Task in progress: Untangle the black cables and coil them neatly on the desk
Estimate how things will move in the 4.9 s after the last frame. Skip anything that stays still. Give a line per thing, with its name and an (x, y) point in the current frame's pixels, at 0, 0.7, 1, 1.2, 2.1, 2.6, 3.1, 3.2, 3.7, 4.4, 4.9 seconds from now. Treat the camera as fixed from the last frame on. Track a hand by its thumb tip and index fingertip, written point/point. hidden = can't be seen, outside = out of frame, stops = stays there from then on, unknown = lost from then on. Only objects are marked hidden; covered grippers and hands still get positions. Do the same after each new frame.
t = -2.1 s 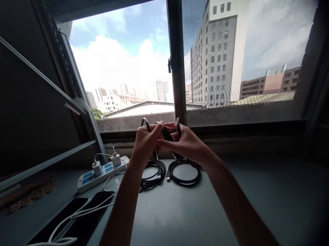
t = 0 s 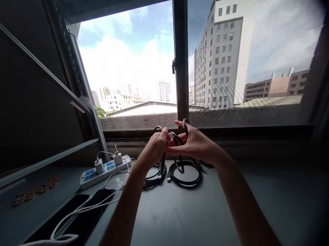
black cable: (174, 145) (191, 140) (190, 131) (186, 137) (179, 142) (178, 146) (162, 128) (161, 128) (162, 122) (168, 141) (175, 144)
left hand: (168, 128)/(172, 144) (170, 124)/(161, 118) (183, 147)/(180, 117) (172, 134)/(166, 110) (173, 130)/(167, 109) (173, 131)/(172, 133) (146, 121)/(135, 138) (147, 121)/(134, 140) (144, 118)/(129, 142) (162, 128)/(153, 136) (168, 127)/(155, 137)
right hand: (166, 153)/(174, 122) (195, 126)/(193, 115) (186, 127)/(184, 114) (185, 129)/(180, 116) (176, 148)/(167, 126) (173, 151)/(178, 142) (172, 126)/(169, 128) (171, 128)/(169, 130) (174, 125)/(172, 133) (172, 124)/(170, 113) (180, 132)/(179, 112)

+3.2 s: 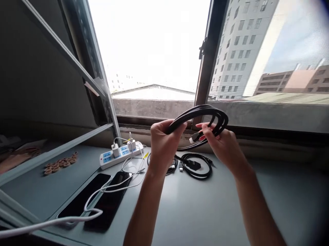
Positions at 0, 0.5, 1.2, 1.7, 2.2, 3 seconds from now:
black cable: (196, 128) (209, 125) (197, 140) (205, 144) (203, 146) (197, 163)
left hand: (188, 121)/(175, 140) (192, 121)/(177, 145) (188, 124)/(179, 132) (199, 126)/(185, 135) (195, 125)/(192, 131) (192, 158)/(189, 154)
right hand: (203, 127)/(196, 128) (220, 130)/(211, 136) (206, 124)/(204, 111) (209, 131)/(211, 109) (208, 135)/(203, 121) (200, 156)/(200, 154)

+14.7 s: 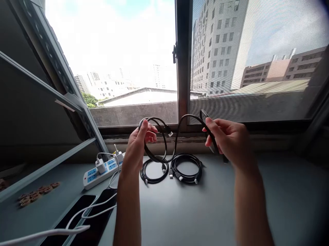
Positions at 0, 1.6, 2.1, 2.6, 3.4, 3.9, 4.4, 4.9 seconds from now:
black cable: (174, 138) (177, 134) (185, 136) (188, 138) (196, 135) (185, 138) (167, 143) (163, 147)
right hand: (207, 120)/(206, 134) (213, 130)/(206, 125) (201, 127)/(198, 135) (211, 115)/(208, 109) (213, 119)/(206, 115) (193, 128)/(186, 121) (175, 140)/(171, 130) (198, 124)/(207, 139)

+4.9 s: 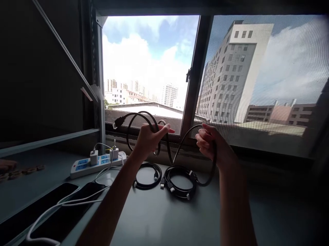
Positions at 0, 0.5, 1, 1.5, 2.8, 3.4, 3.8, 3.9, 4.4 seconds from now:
black cable: (164, 140) (162, 135) (181, 139) (184, 136) (176, 137) (156, 139) (154, 137) (163, 134) (183, 149)
left hand: (171, 125)/(173, 132) (178, 124)/(179, 132) (170, 121)/(168, 143) (133, 108)/(144, 116) (183, 135)/(189, 132) (177, 133)/(177, 126) (165, 135)/(170, 131) (168, 138)/(171, 138) (181, 142)/(187, 141)
right hand: (201, 124)/(208, 141) (173, 136)/(170, 147) (195, 125)/(200, 131) (221, 123)/(221, 137) (175, 149)/(177, 160) (164, 164)/(158, 152) (173, 152)/(168, 141) (176, 148)/(176, 123) (183, 132)/(189, 151)

